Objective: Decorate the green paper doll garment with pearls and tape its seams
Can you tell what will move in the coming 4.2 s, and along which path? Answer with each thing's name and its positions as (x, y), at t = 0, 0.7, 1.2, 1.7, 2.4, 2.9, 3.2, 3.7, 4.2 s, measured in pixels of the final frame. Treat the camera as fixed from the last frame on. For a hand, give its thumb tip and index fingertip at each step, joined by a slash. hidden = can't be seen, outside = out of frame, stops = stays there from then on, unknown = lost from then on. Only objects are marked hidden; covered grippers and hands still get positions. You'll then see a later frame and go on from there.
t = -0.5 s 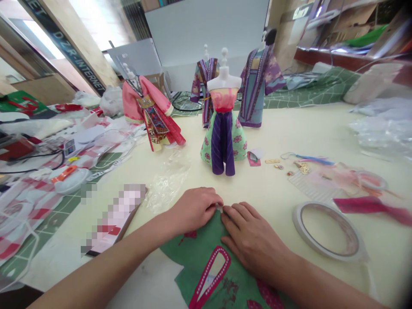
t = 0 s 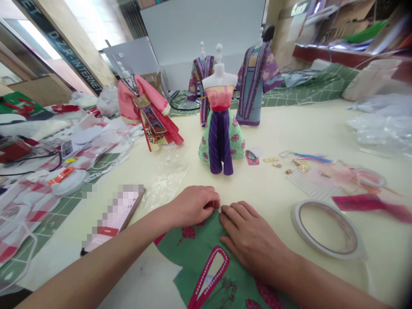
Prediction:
green paper doll garment with pink trim: (216, 258) (215, 258) (215, 257) (215, 257) (220, 260) (228, 262) (229, 261) (227, 258) (227, 257)
left hand: (211, 207)/(215, 212) (212, 206)/(214, 212) (210, 204)/(213, 210) (213, 208)/(214, 212) (217, 246)/(215, 221) (229, 264)/(227, 222) (228, 270)/(227, 223) (226, 254)/(222, 218) (229, 261)/(224, 218)
right hand: (220, 235)/(218, 219) (219, 233)/(217, 216) (219, 231)/(217, 217) (219, 231)/(217, 216) (222, 232)/(220, 222) (228, 210)/(218, 204) (221, 197)/(215, 195) (224, 209)/(224, 213) (220, 209)/(224, 213)

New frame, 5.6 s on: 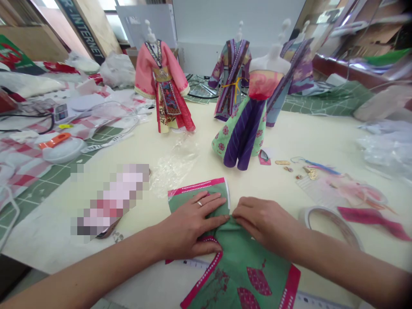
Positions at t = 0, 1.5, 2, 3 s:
left hand: (222, 252)/(231, 219) (227, 215)/(227, 216) (222, 193)/(223, 197) (231, 205)/(233, 208)
right hand: (238, 218)/(237, 223) (241, 232)/(236, 236) (246, 225)/(238, 222) (237, 209)/(230, 216)

